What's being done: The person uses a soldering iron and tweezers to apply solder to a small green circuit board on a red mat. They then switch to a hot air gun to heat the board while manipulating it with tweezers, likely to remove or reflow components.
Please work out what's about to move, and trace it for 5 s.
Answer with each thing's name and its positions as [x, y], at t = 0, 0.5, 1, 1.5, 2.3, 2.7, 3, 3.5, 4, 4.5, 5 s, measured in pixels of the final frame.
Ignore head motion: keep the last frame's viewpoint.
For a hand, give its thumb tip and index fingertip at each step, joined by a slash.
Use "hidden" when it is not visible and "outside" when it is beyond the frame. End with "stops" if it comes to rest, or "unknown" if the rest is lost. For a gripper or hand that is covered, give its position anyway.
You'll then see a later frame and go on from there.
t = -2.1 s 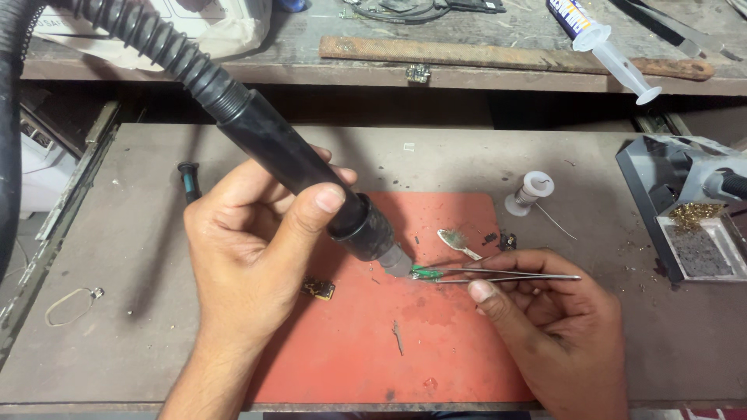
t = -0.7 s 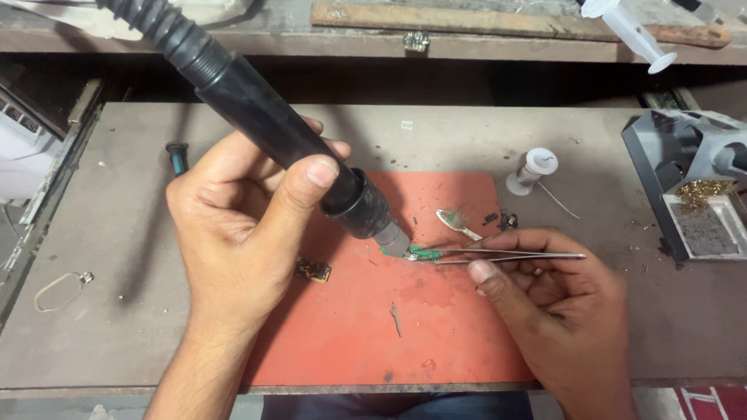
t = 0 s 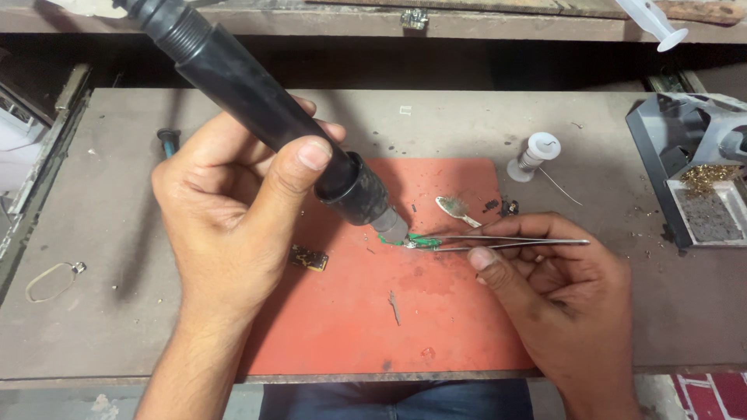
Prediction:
left hand: [320, 146]/[306, 125] [327, 144]/[312, 123] [321, 146]/[306, 117] [320, 147]/[302, 115] [324, 147]/[310, 117] [331, 148]/[315, 112] [326, 143]/[307, 116] [328, 150]/[313, 122] [329, 152]/[314, 116] [329, 151]/[310, 115] [326, 150]/[308, 119]

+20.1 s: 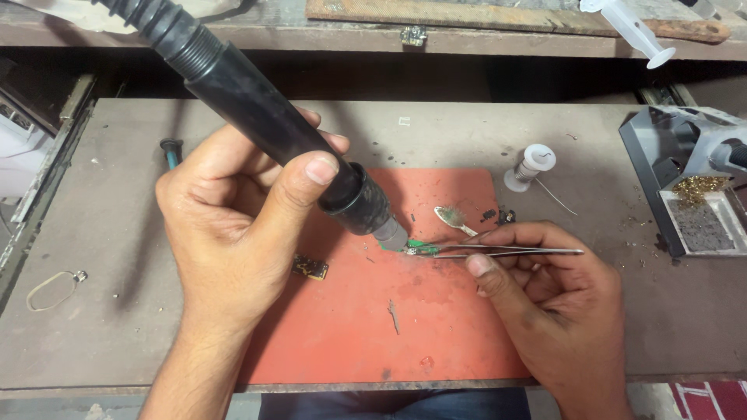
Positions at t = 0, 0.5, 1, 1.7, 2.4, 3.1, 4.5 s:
black hot air gun: [270, 121] [268, 122] [266, 120] [264, 118] [253, 104] [267, 106] [318, 120]
metal tweezers: [498, 251] [498, 251] [500, 251] [513, 245] [480, 212] [535, 229] [520, 249]
tiny silver connector: [411, 252] [411, 252] [409, 252] [418, 239] [407, 213] hidden hidden
left hand: [326, 161]/[308, 131] [325, 161]/[307, 124] [322, 160]/[305, 127] [320, 157]/[303, 121] [311, 137]/[295, 109] [324, 144]/[307, 117] [371, 159]/[361, 139]
right hand: [479, 265]/[483, 239] [479, 265]/[484, 239] [480, 264]/[485, 240] [490, 255]/[499, 233] [456, 219]/[463, 203] [503, 239]/[512, 219] [498, 260]/[507, 241]

